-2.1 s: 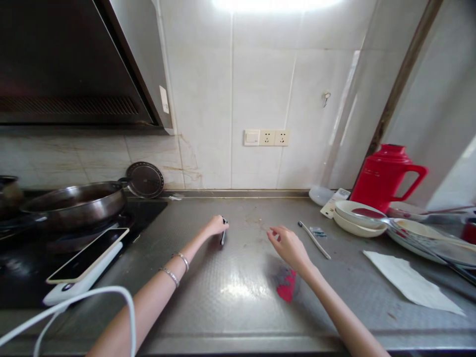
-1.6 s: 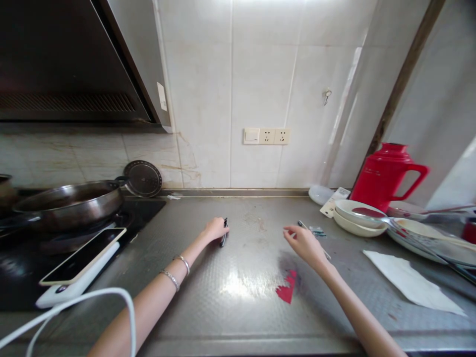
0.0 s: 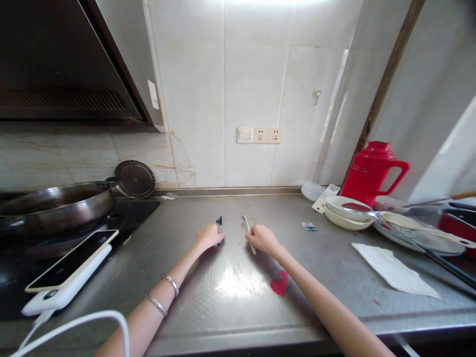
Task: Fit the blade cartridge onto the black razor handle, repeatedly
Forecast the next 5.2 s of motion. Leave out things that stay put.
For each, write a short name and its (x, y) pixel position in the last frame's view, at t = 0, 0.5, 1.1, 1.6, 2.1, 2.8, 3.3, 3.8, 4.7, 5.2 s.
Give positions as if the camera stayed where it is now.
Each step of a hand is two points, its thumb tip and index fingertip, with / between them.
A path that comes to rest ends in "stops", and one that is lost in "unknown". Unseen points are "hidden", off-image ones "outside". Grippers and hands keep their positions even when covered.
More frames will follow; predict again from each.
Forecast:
white toothbrush: (249, 234) (235, 234) stops
clear pack of blade cartridges: (310, 227) (310, 227) (310, 227) (310, 227) (310, 227) (292, 222) (248, 237) (245, 228) stops
left hand: (223, 234)/(217, 238) (223, 235)/(219, 238) (223, 236)/(220, 241) (220, 230)/(214, 239) (233, 221)/(228, 230) (240, 220)/(237, 220) (245, 247)/(244, 231) (243, 235)/(240, 223) (229, 224)/(228, 223) (223, 232)/(221, 235)
right hand: (251, 235)/(253, 240) (235, 236)/(238, 237) (234, 237)/(238, 239) (257, 225)/(255, 224) (318, 230)/(306, 217) (296, 228)/(292, 211) (253, 245)/(245, 221) (261, 229)/(259, 216) (268, 226)/(263, 221) (271, 221)/(270, 216)

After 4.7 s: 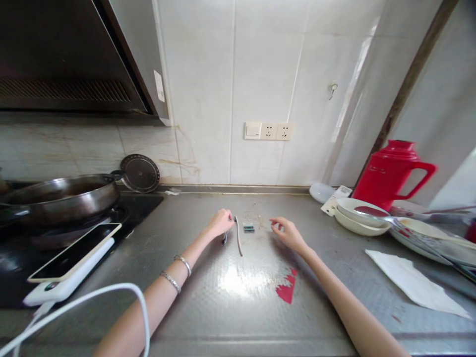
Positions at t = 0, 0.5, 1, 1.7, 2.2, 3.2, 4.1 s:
left hand: (233, 223)/(232, 221) (227, 231)/(224, 234) (228, 230)/(224, 234) (217, 219)/(213, 221) (207, 221)/(204, 216) (207, 220)/(206, 215) (231, 227)/(226, 227)

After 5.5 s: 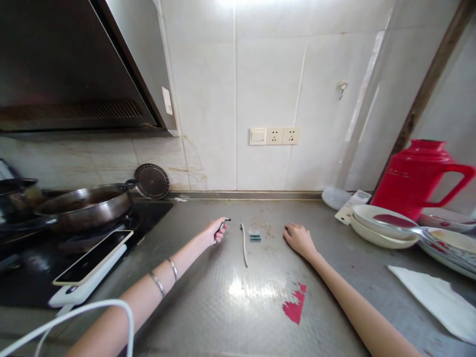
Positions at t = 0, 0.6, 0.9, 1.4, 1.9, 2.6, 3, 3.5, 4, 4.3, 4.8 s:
black razor handle: (220, 229) (219, 233) (220, 233) (220, 226) (226, 224) (232, 228) (233, 229) (234, 230) (238, 231) (232, 227) (227, 222)
black razor blade cartridge: (228, 220) (228, 226) (226, 227) (225, 215) (229, 216) (237, 220) (237, 221) (238, 222) (238, 221) (241, 223) hidden
left hand: (226, 219)/(227, 228) (225, 224)/(224, 232) (225, 225)/(223, 234) (223, 216)/(222, 227) (228, 218)/(228, 231) (234, 223)/(234, 238) (235, 224)/(234, 239) (236, 226)/(235, 240) (239, 228)/(237, 244) (234, 223)/(234, 238) (228, 218)/(229, 232)
right hand: (286, 231)/(286, 231) (286, 232)/(285, 231) (286, 231)/(285, 230) (286, 231)/(285, 230) (286, 232)/(285, 229) (241, 217)/(235, 218) (244, 222)/(240, 222) (244, 224)/(241, 225) (244, 224)/(241, 224) (245, 223)/(242, 224) (233, 226)/(232, 223)

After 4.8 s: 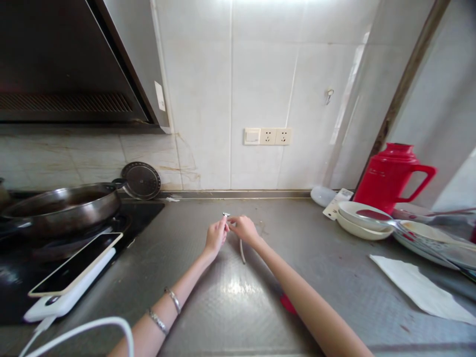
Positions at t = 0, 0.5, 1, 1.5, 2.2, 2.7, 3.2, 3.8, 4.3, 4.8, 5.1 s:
black razor handle: (225, 220) (226, 221) (230, 223) (235, 228) stops
white toothbrush: (241, 246) (241, 241) (252, 215) (255, 218) (256, 218) (261, 217) (255, 221) (259, 220) (260, 221) (262, 218) (262, 217)
left hand: (226, 216)/(227, 230) (228, 219)/(229, 233) (232, 224)/(235, 228) (242, 231)/(240, 231) stops
right hand: (230, 224)/(228, 222) (237, 241)/(242, 243) (256, 220)/(256, 225) (257, 219)/(255, 223) (259, 219)/(257, 224) (260, 219)/(259, 223) (259, 223)/(257, 224) (261, 221)/(259, 224) (261, 223)/(258, 225) (261, 221)/(258, 223) (261, 220)/(260, 222)

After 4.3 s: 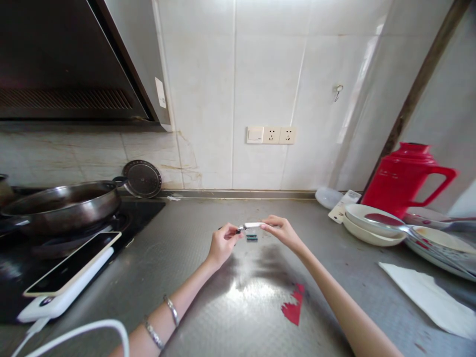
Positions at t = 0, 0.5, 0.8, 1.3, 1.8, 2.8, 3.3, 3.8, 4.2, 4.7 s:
white toothbrush: (261, 225) (263, 223) (264, 222) (255, 227) (261, 222) (264, 223) (261, 222) (255, 228) (258, 245) (253, 259)
left hand: (242, 235)/(239, 235) (242, 235)/(239, 236) (243, 236)/(240, 236) (243, 236)/(240, 237) (243, 236)/(239, 236) (242, 234)/(238, 234) (236, 230)/(233, 231) (228, 223)/(234, 231) (234, 227)/(236, 233) (237, 231)/(238, 233)
right hand: (262, 226)/(259, 229) (262, 225)/(259, 226) (262, 224)/(261, 225) (260, 226)/(258, 228) (260, 224)/(259, 227) (262, 225)/(261, 228) (263, 223)/(261, 227) (252, 226)/(250, 221) (256, 234)/(256, 241) (252, 244)/(254, 255)

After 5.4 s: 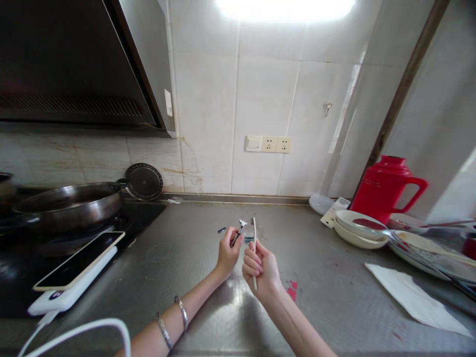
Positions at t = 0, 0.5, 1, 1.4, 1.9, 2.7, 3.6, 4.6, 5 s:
black razor handle: (237, 235) (236, 235) (233, 232) (232, 228) (232, 225) (241, 238) (236, 235) (231, 230) (229, 233)
white toothbrush: (254, 252) (246, 262) (242, 264) (235, 264) (262, 218) (252, 229) (254, 231) (255, 222) (248, 230)
left hand: (242, 236)/(241, 237) (241, 235)/(239, 237) (240, 233)/(236, 235) (240, 231)/(235, 234) (233, 225)/(236, 230) (242, 236)/(241, 246) (238, 230)/(238, 241) stops
right hand: (252, 241)/(253, 252) (246, 247)/(246, 259) (244, 245)/(242, 256) (240, 246)/(236, 257) (264, 213)/(267, 230) (255, 223)/(258, 237) (257, 225)/(263, 239) (260, 217)/(268, 232) (255, 221)/(263, 235)

